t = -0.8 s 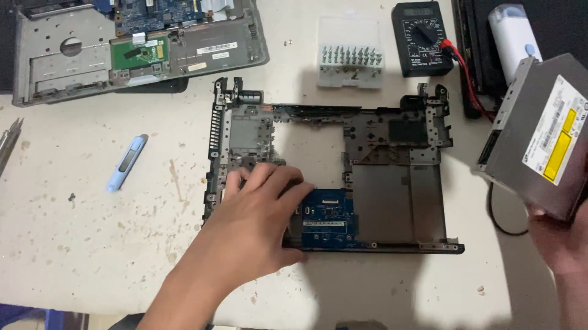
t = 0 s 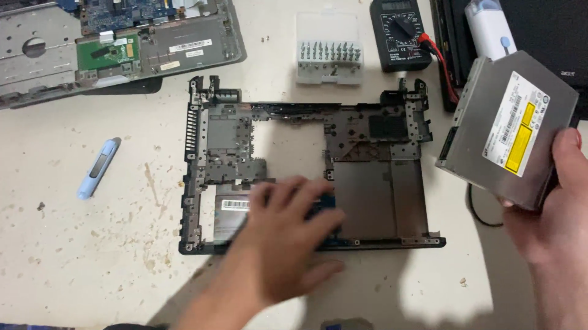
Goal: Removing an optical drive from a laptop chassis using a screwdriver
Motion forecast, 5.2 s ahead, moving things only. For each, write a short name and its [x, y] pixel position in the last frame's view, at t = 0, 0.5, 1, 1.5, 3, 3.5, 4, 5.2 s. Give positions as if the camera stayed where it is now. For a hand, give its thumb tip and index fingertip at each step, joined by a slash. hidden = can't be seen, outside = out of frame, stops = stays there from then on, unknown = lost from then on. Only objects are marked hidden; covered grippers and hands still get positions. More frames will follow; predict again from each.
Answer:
silver optical drive with yellow label: [508, 128] [509, 128] [389, 174] [238, 177] [246, 168] [252, 166] stops
long blue-handled screwdriver: hidden hidden [562, 198] [564, 183] outside outside outside [492, 57]
left hand: [336, 267]/[338, 221] [349, 251]/[348, 241] [321, 191]/[325, 175] [203, 143]/[201, 128] [323, 155]/[325, 144] [247, 183]/[258, 188] [340, 186]/[344, 185] [333, 155]/[325, 127]
right hand: [566, 127]/[536, 109] [575, 126]/[543, 111] [448, 170]/[431, 172] [545, 172]/[538, 166] outside outside/[422, 2] [387, 2]/[408, 1] [525, 30]/[529, 30]

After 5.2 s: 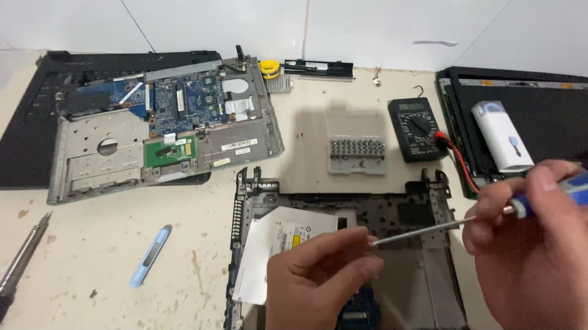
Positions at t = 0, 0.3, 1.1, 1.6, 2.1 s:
long blue-handled screwdriver: [519, 207] [566, 273] outside outside outside
tiny metal screw: [371, 244] [399, 282] [396, 304] [399, 317] [405, 327]
left hand: [379, 264]/[367, 234] [397, 296]/[399, 292] [401, 305]/[392, 280] [408, 318]/[406, 301] outside/[388, 308]
right hand: [539, 175]/[543, 176] outside outside [582, 323]/outside outside

